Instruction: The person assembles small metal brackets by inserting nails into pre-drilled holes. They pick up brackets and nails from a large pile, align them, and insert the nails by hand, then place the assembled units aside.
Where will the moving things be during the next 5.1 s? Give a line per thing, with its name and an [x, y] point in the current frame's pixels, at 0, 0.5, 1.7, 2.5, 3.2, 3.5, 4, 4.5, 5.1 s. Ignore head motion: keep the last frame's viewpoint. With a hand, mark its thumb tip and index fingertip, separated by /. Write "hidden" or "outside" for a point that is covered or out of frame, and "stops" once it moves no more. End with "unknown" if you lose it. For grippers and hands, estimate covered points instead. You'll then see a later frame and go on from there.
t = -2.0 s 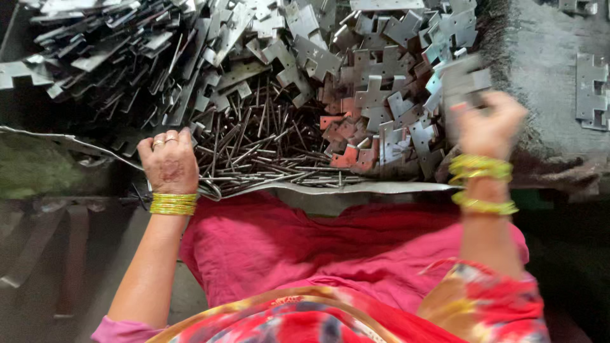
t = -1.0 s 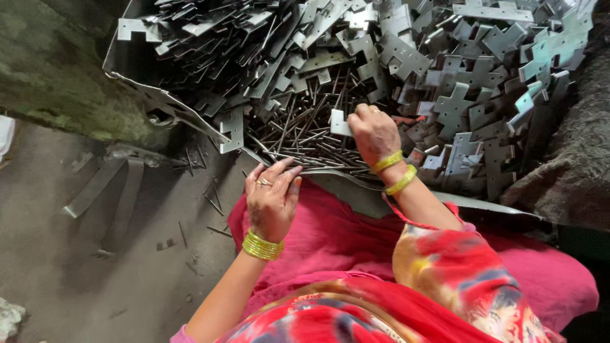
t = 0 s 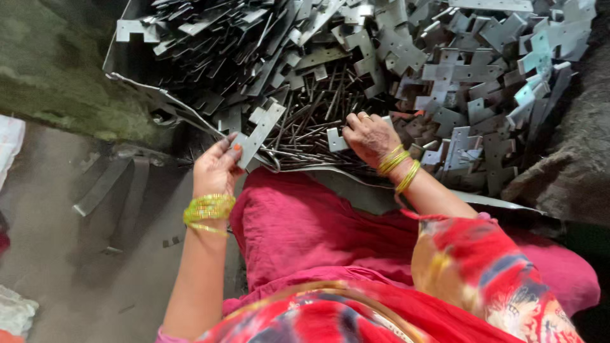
notched steel hinge leaf: [360, 135] [412, 158] [532, 163] hidden hidden hidden hidden hidden outside
tabbed steel hinge leaf: [259, 133] [381, 143] [526, 157] hidden hidden hidden hidden hidden outside
notched steel hinge leaf: hidden hidden [298, 74] [385, 146] [340, 109] [465, 170] [401, 159] [384, 162] [577, 122]
tabbed steel hinge leaf: hidden hidden hidden hidden hidden [407, 67] [365, 107] [379, 157] [572, 121]
notched steel hinge leaf: hidden hidden hidden hidden hidden hidden hidden [371, 81] [356, 80]
left hand: [239, 146]/[239, 134] [362, 146]/[361, 129] [289, 96]/[284, 94] [365, 155]/[366, 145] [291, 160]/[291, 152] [398, 84]/[386, 80] [357, 125]/[358, 116] [368, 167]/[366, 156] [352, 79]/[335, 65]
right hand: [352, 137]/[353, 134] [420, 135]/[402, 127] [545, 179]/[551, 170] outside [339, 106]/[336, 102] [479, 149]/[471, 144] [405, 143]/[397, 134] [385, 147]/[388, 133] [583, 138]/[601, 132]

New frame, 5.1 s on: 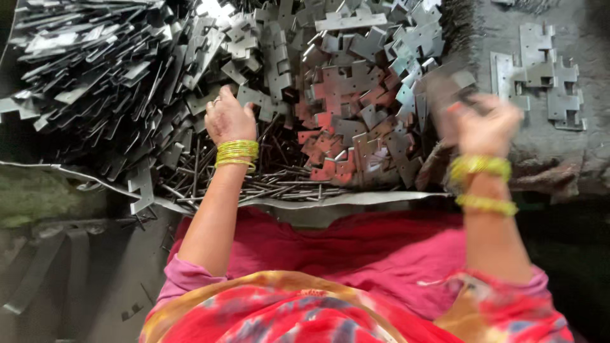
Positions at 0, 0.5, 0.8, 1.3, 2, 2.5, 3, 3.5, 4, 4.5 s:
notched steel hinge leaf: [255, 101] [268, 118] [301, 148] [289, 117] [408, 163] [319, 172] [308, 157] [405, 136] outside hidden
tabbed steel hinge leaf: hidden hidden hidden hidden [294, 134] [275, 154] [306, 160] [402, 134] outside hidden
notched steel hinge leaf: hidden hidden [223, 92] [223, 92] [223, 92] [223, 92] [223, 92] [214, 88] [245, 103] [282, 118]
left hand: [252, 100]/[232, 91] [266, 123]/[254, 114] [292, 205]/[293, 191] [240, 178]/[235, 170] [279, 138]/[283, 130] [265, 156]/[261, 146] [292, 172]/[296, 162] [237, 104]/[225, 89] [233, 119]/[228, 111] [273, 153]/[272, 137]
right hand: [458, 107]/[469, 99] [490, 40]/[493, 38] [306, 146]/[295, 139] [284, 119]/[285, 118] [412, 146]/[401, 143] [319, 155]/[312, 153] [306, 152]/[315, 133] [415, 147]/[422, 138] outside/[609, 68] unknown

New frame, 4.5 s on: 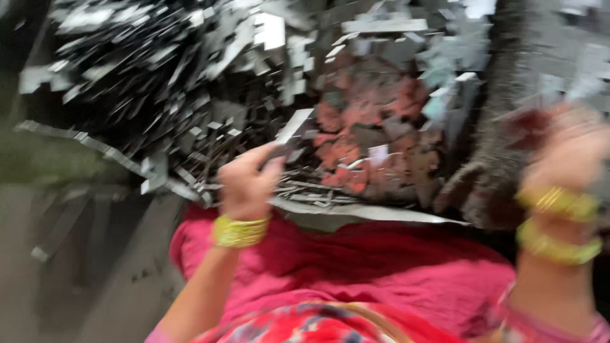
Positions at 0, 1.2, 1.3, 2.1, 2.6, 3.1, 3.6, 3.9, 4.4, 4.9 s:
notched steel hinge leaf: [291, 131] [314, 149] [323, 124] [389, 189] [350, 194] [341, 201] [316, 194] [313, 195] [293, 183] [356, 171]
tabbed steel hinge leaf: hidden hidden hidden hidden hidden [276, 171] [272, 171] [291, 183] [291, 185] [354, 169]
thin steel nail: hidden hidden hidden [360, 191] [332, 205] [327, 211] [305, 198] [304, 194] [290, 179] hidden
left hand: [277, 165]/[279, 148] [253, 216]/[254, 196] [238, 208]/[233, 188] [333, 105]/[326, 108] [283, 128]/[274, 126] [272, 175]/[261, 175] [251, 176]/[253, 166] [272, 187]/[272, 174] [279, 203]/[282, 194] [250, 127]/[227, 116]

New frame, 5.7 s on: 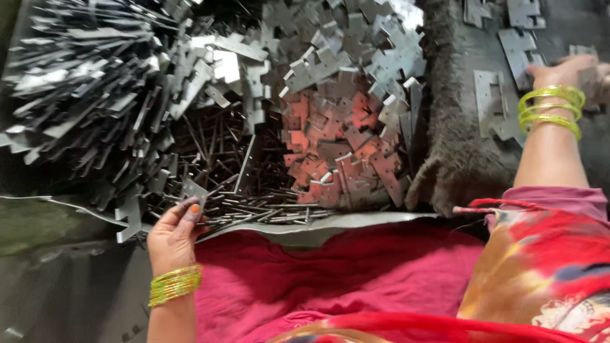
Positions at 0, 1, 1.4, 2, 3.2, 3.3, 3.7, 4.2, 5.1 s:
notched steel hinge leaf: [246, 164] [246, 164] [246, 164] [246, 164] [196, 172] [199, 177] [187, 179] [273, 199] [249, 194]
notched steel hinge leaf: [193, 193] [177, 202] [176, 209] [251, 227] [257, 161] [262, 161] [287, 160] [257, 218] [219, 211]
left hand: [194, 208]/[195, 200] [186, 209]/[182, 200] [189, 216]/[179, 205] [263, 250]/[251, 228] [188, 187]/[181, 185] [188, 187]/[181, 185] [177, 189]/[172, 180] [251, 188]/[254, 178] [249, 236]/[209, 198]
right hand: [552, 65]/[575, 59] [520, 113]/[585, 94] [493, 105]/[541, 74] [277, 203]/[265, 193] [268, 157]/[271, 156] [274, 156]/[277, 156] [311, 134]/[307, 134] [286, 173]/[265, 174] [240, 198]/[240, 180]

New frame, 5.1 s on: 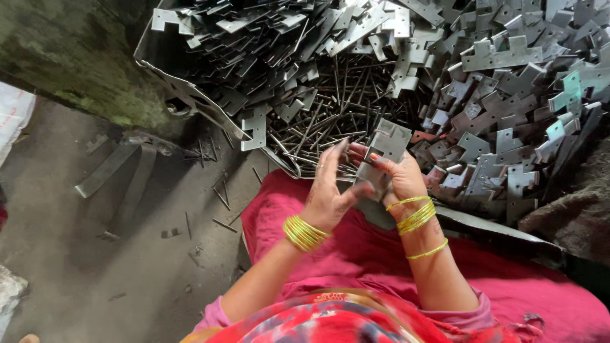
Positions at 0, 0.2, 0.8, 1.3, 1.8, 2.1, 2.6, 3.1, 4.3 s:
notched steel hinge leaf: [383, 157] [377, 161] [444, 179] outside hidden hidden hidden hidden hidden
notched steel hinge leaf: [383, 160] [379, 163] [449, 182] outside hidden hidden hidden hidden hidden
notched steel hinge leaf: [254, 128] [254, 128] [271, 105] [275, 126] [398, 125] [386, 131] [429, 135] [518, 223] [427, 178]
thin steel nail: hidden hidden hidden hidden hidden hidden [374, 134] [477, 229] [403, 190]
left hand: [372, 196]/[349, 145] [365, 180]/[367, 174] [283, 127]/[263, 118] [252, 126]/[241, 113] [358, 158]/[369, 150] [351, 200]/[360, 186] [361, 149]/[362, 142] [414, 117]/[410, 114] [341, 146]/[326, 140]
right hand: [374, 157]/[375, 141] [372, 157]/[387, 133] [455, 190]/[460, 182] outside [468, 158]/[443, 156] [372, 126]/[366, 126] [421, 141]/[422, 138] [523, 201]/[509, 195] [418, 169]/[413, 158]

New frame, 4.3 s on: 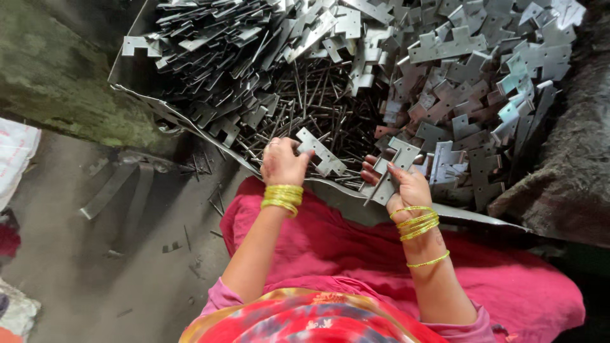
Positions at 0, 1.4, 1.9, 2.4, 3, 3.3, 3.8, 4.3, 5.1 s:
notched steel hinge leaf: [393, 171] [392, 187] outside outside hidden hidden hidden hidden hidden
tabbed steel hinge leaf: [320, 152] [387, 190] outside outside hidden hidden hidden hidden hidden
notched steel hinge leaf: hidden hidden [269, 108] [323, 123] [372, 194] [431, 172] [378, 171] [496, 221] [400, 199]
tabbed steel hinge leaf: hidden hidden hidden hidden hidden hidden hidden [443, 141] [403, 166]
thin steel nail: [377, 186] [398, 174] hidden hidden hidden hidden hidden hidden hidden
left hand: [311, 150]/[296, 146] [284, 121]/[266, 116] [278, 120]/[260, 106] [331, 137]/[318, 108] [336, 200]/[334, 185] [325, 135]/[312, 132] [278, 115]/[269, 110] [438, 158]/[438, 138] [412, 178]/[393, 159]
right hand: [389, 164]/[384, 154] [397, 196]/[397, 186] outside outside [379, 174]/[361, 164] [418, 160]/[409, 156] [366, 169]/[370, 169] [491, 202]/[482, 197] [433, 190]/[398, 168]

